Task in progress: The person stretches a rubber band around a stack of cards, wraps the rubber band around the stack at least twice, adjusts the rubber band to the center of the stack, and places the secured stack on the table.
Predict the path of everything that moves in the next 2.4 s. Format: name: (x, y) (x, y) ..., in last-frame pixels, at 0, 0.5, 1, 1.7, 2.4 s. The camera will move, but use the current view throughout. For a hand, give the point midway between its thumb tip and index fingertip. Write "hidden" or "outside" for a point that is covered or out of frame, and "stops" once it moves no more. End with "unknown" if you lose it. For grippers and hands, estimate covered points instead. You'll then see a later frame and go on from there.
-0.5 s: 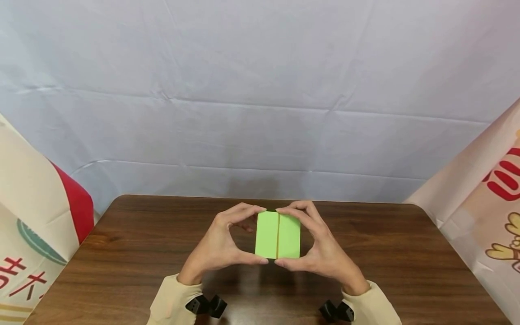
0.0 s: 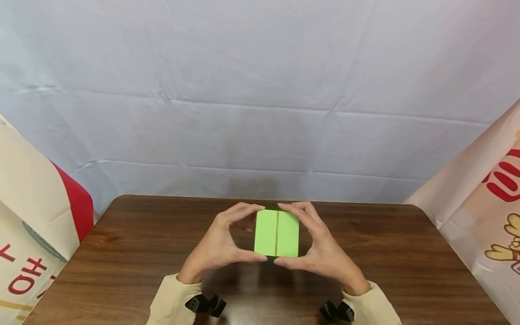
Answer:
green card stack with rubber band: (276, 233) (272, 229) (268, 237) (265, 238) (267, 242)
left hand: (272, 232) (268, 230) (265, 237) stops

